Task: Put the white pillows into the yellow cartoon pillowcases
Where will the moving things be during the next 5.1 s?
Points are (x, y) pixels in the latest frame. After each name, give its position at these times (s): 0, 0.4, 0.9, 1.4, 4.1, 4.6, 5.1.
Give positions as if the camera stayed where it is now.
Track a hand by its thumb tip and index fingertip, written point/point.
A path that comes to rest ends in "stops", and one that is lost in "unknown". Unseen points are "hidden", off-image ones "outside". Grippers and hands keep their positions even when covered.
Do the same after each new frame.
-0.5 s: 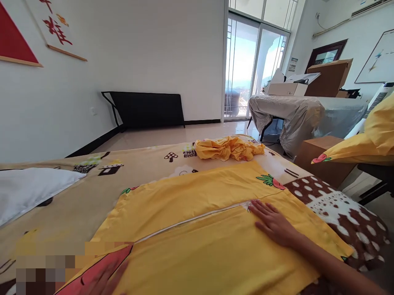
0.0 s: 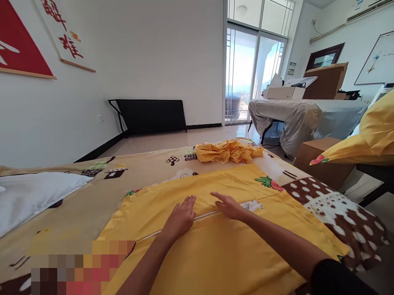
left hand: (191, 213)/(194, 200) (144, 209)/(142, 203) (195, 190)/(194, 183) (139, 196)/(137, 191) unknown
right hand: (218, 202)/(212, 195) (239, 181)/(240, 176) (199, 190)/(196, 183) (247, 173)/(248, 167) unknown

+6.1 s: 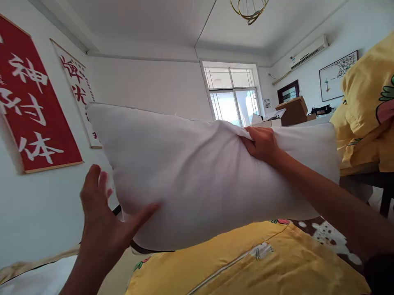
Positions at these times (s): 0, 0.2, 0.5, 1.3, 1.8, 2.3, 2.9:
white pillow: (215, 180) (237, 196) (250, 224) (261, 214) (262, 201) (254, 217) (259, 231)
left hand: (155, 199)/(96, 165) (193, 232)/(183, 213) (212, 252)/(209, 248) (202, 255)/(205, 246) (199, 253)/(203, 243) (201, 255)/(205, 236) (207, 257)/(184, 235)
right hand: (243, 136)/(246, 141) (243, 152)/(244, 151) (232, 177)/(238, 182) outside/(205, 275) (215, 272)/(202, 266) unknown

